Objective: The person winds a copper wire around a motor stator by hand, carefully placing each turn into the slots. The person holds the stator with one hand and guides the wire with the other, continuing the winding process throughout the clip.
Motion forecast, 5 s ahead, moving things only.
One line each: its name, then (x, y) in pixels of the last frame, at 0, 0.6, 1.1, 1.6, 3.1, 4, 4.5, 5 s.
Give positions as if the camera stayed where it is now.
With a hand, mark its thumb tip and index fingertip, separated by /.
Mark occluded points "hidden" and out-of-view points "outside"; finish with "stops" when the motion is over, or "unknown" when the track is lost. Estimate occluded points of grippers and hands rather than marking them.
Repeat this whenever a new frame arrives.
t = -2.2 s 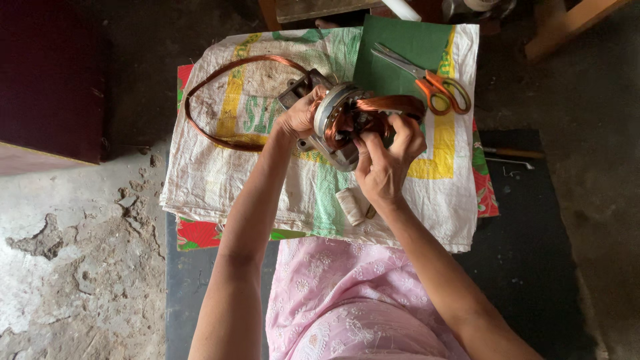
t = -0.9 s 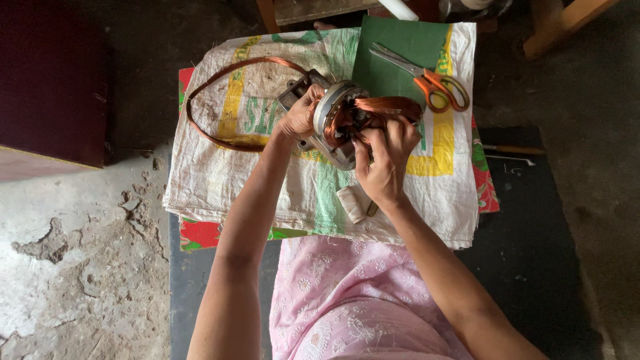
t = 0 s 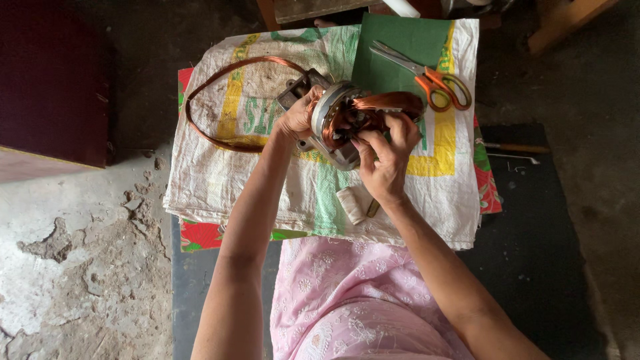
left hand: (320, 111)/(344, 103) (322, 109)/(343, 105) (313, 103)/(328, 99) (327, 108)/(339, 112) (329, 113)/(343, 110) (322, 115)/(336, 106) (332, 115)/(348, 107) (324, 114)/(339, 114)

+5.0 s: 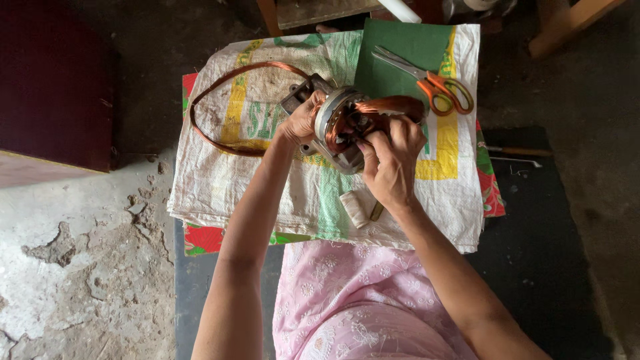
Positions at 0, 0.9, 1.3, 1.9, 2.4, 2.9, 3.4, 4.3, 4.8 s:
left hand: (329, 115)/(344, 115) (337, 114)/(347, 112) (336, 113)/(347, 111) (320, 113)/(345, 116) (323, 117)/(339, 112) (333, 131)/(345, 117) (326, 117)/(356, 108) (333, 121)/(350, 108) (336, 115)/(348, 104)

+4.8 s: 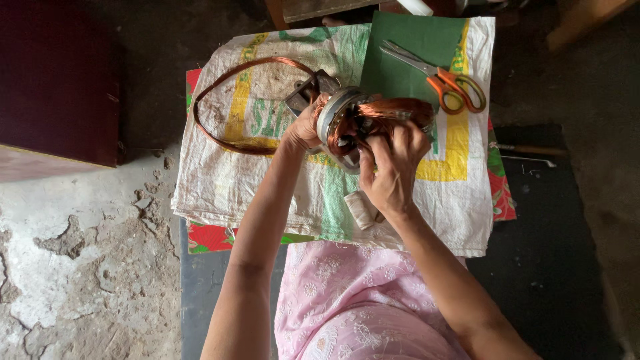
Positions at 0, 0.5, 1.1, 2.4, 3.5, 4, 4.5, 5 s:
left hand: (337, 117)/(350, 106) (318, 118)/(327, 108) (352, 150)/(298, 110) (307, 104)/(318, 93) (330, 105)/(341, 104) (351, 113)/(353, 108) (353, 114)/(348, 116) (353, 109)/(346, 115)
right hand: (360, 151)/(366, 140) (363, 142)/(369, 139) (367, 144)/(370, 136) (372, 140)/(382, 138) (364, 136)/(382, 140) (364, 134)/(384, 139) (369, 146)/(379, 141) (367, 146)/(377, 141)

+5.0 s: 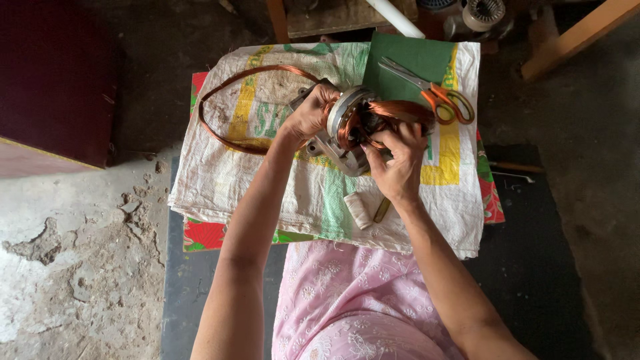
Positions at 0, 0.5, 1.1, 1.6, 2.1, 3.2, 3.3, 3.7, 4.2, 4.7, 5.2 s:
left hand: (351, 112)/(344, 118) (345, 115)/(349, 120) (343, 117)/(351, 114) (349, 117)/(351, 117) (333, 117)/(344, 125) (351, 122)/(355, 121) (346, 120)/(353, 121) (340, 120)/(350, 120) (330, 116)/(338, 110) (342, 122)/(340, 112) (341, 128)/(341, 111)

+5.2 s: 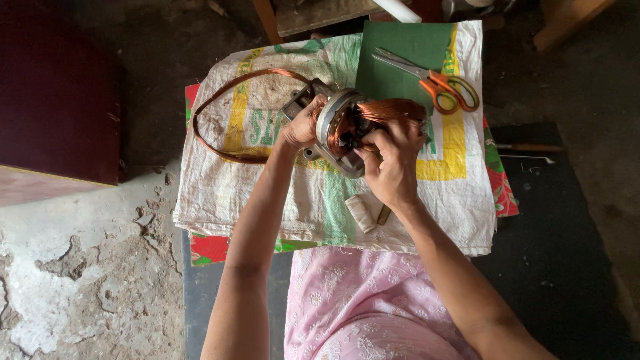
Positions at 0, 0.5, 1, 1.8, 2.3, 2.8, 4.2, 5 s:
left hand: (336, 124)/(334, 107) (335, 124)/(335, 106) (336, 121)/(337, 105) (333, 117)/(331, 106) (333, 126)/(338, 117) (334, 116)/(336, 123) (339, 125)/(343, 116) (332, 120)/(340, 118)

